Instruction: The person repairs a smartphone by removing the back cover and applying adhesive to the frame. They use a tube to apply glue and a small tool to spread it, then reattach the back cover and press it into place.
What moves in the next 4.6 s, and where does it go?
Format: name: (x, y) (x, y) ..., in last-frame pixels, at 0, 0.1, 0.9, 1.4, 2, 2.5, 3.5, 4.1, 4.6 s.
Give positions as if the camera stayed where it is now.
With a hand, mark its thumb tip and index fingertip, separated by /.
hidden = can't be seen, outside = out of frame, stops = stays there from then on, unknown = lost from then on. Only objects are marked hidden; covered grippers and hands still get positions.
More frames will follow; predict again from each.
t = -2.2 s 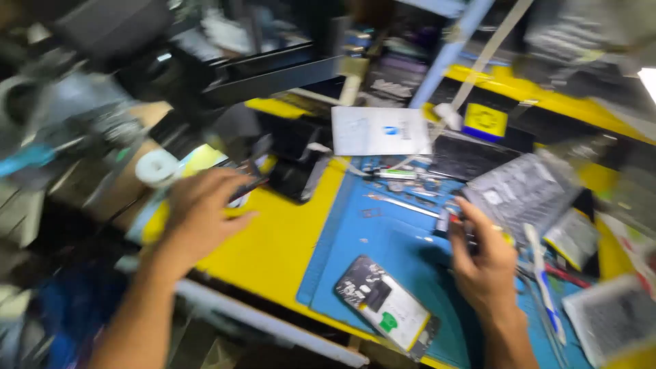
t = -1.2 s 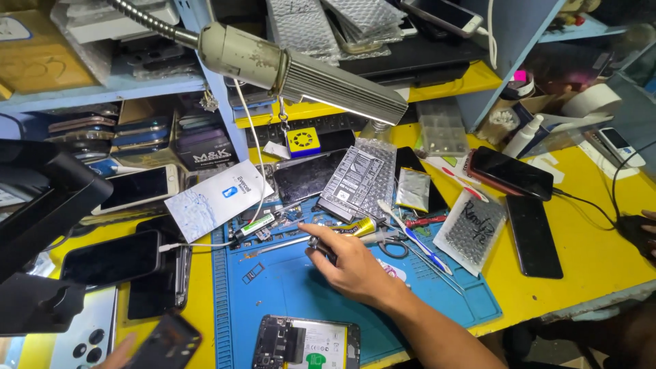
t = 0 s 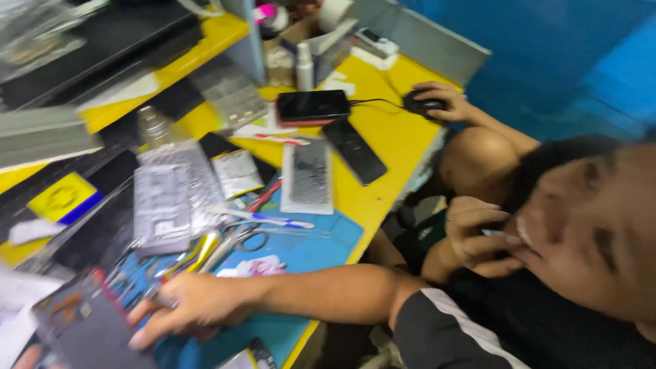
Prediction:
red-edged phone back cover: (90, 328) (105, 346) (100, 350) (99, 348) (105, 347) (100, 344) (86, 329) (94, 322) (98, 320)
silver precision screwdriver: (159, 298) (161, 284) (176, 300) (179, 301) (179, 296) (179, 295) (177, 283) (182, 277) (184, 278)
right hand: (135, 341)/(127, 330) (135, 335)/(130, 326) (133, 341)/(135, 338) (135, 333)/(139, 329) (136, 327)/(141, 323) (136, 322)/(139, 319) (149, 302)/(142, 305) (151, 296)/(140, 298) (151, 301)/(137, 299)

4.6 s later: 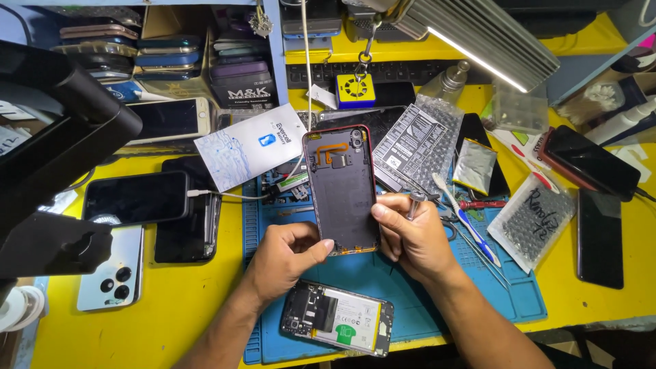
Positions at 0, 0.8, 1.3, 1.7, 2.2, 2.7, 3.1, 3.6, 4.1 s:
red-edged phone back cover: (342, 191) (337, 197) (332, 201) stops
left hand: (335, 243)/(328, 254) (314, 224)/(329, 219) (307, 218)/(319, 215) (307, 217)/(321, 210) (306, 218)/(316, 212) (305, 218)/(315, 213) (305, 219)/(316, 215) (307, 221)/(312, 219) (306, 220)/(311, 219)
right hand: (377, 209)/(368, 198) (371, 210)/(366, 209) (366, 213)/(361, 212) (366, 212)/(363, 210) (366, 213)/(361, 211) stops

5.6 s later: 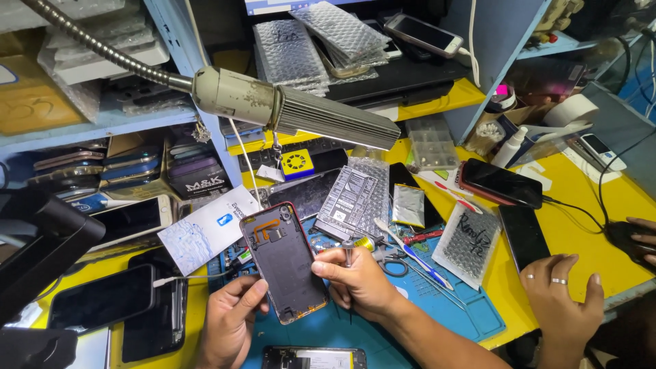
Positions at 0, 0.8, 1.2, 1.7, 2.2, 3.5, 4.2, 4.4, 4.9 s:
red-edged phone back cover: (284, 262) (285, 263) (284, 264) (284, 264) (302, 285) (314, 302) (316, 313) (313, 312) (311, 309)
opened phone with exposed battery: (314, 359) (314, 359) (314, 359) (314, 359) (314, 359) outside (320, 364) stops
silver precision screwdriver: (348, 265) (348, 266) (347, 264) (349, 264) (359, 260) (341, 253) (339, 265) stops
left hand: (264, 283)/(269, 281) (265, 285)/(271, 281) (264, 284)/(271, 278) (266, 284)/(274, 280) (206, 281)/(213, 267) outside/(308, 343) (290, 337)/(292, 323) (289, 339)/(291, 325) (277, 336)/(278, 327)
right hand: (313, 268)/(312, 270) (313, 269)/(311, 270) (313, 268)/(311, 270) (315, 268)/(314, 267) (329, 276)/(324, 270) (330, 281)/(329, 279) (329, 294)/(324, 290) (326, 293)/(320, 289) (328, 287)/(323, 289)

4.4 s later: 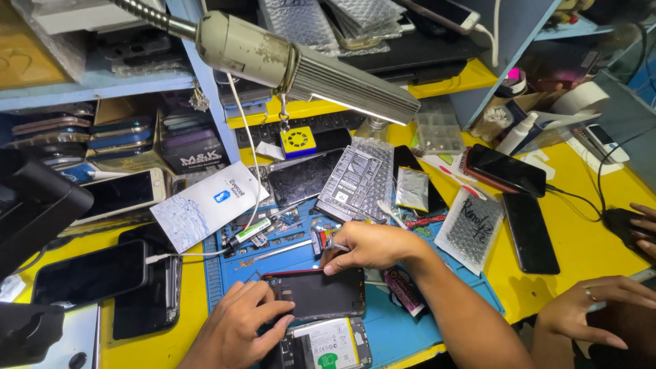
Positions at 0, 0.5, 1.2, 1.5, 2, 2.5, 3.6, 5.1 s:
silver precision screwdriver: (338, 247) (341, 248) (339, 248) (338, 251) (336, 255) (336, 259) (325, 259) (329, 261)
left hand: (290, 320)/(292, 306) (277, 317)/(278, 307) (277, 316)/(269, 323) (280, 322)/(270, 329) (285, 317)/(269, 343) (289, 321)/(276, 344) (297, 340)/(274, 355) (283, 342)/(275, 349)

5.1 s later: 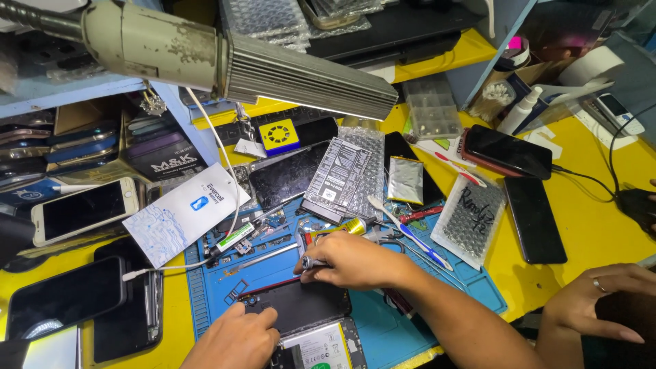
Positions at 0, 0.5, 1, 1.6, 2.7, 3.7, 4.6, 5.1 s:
left hand: (272, 350)/(263, 356) (270, 348)/(263, 358) (266, 348)/(262, 359) (266, 349)/(263, 359) (265, 345)/(262, 357) (264, 345)/(263, 357) (215, 301)/(206, 302) (212, 319)/(212, 313)

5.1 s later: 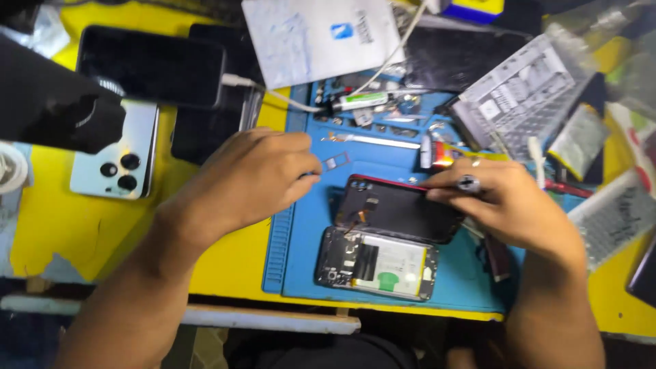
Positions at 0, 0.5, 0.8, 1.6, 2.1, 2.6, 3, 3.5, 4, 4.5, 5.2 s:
silver precision screwdriver: (469, 186) (458, 180) (450, 191) (426, 245) (433, 239) (427, 231) (405, 248) (387, 258) (381, 262) (387, 268) (446, 218)
left hand: (316, 182)/(314, 176) (312, 194)/(309, 210) (343, 192)/(341, 194) (375, 207)/(377, 210) (379, 209)/(379, 217) (363, 179)/(368, 181) (346, 141)/(352, 145) (342, 135)/(346, 140) (341, 136)/(348, 135) (344, 136)/(348, 136) (350, 151)/(348, 147)
right hand: (440, 198)/(427, 191) (431, 194)/(422, 186) (426, 196)/(423, 180) (414, 218)/(410, 214) (411, 219)/(414, 211) (398, 217)/(409, 209) (378, 236)/(377, 225) (365, 235)/(365, 226) (363, 233)/(363, 226) (368, 240)/(364, 225) (421, 213)/(420, 192)

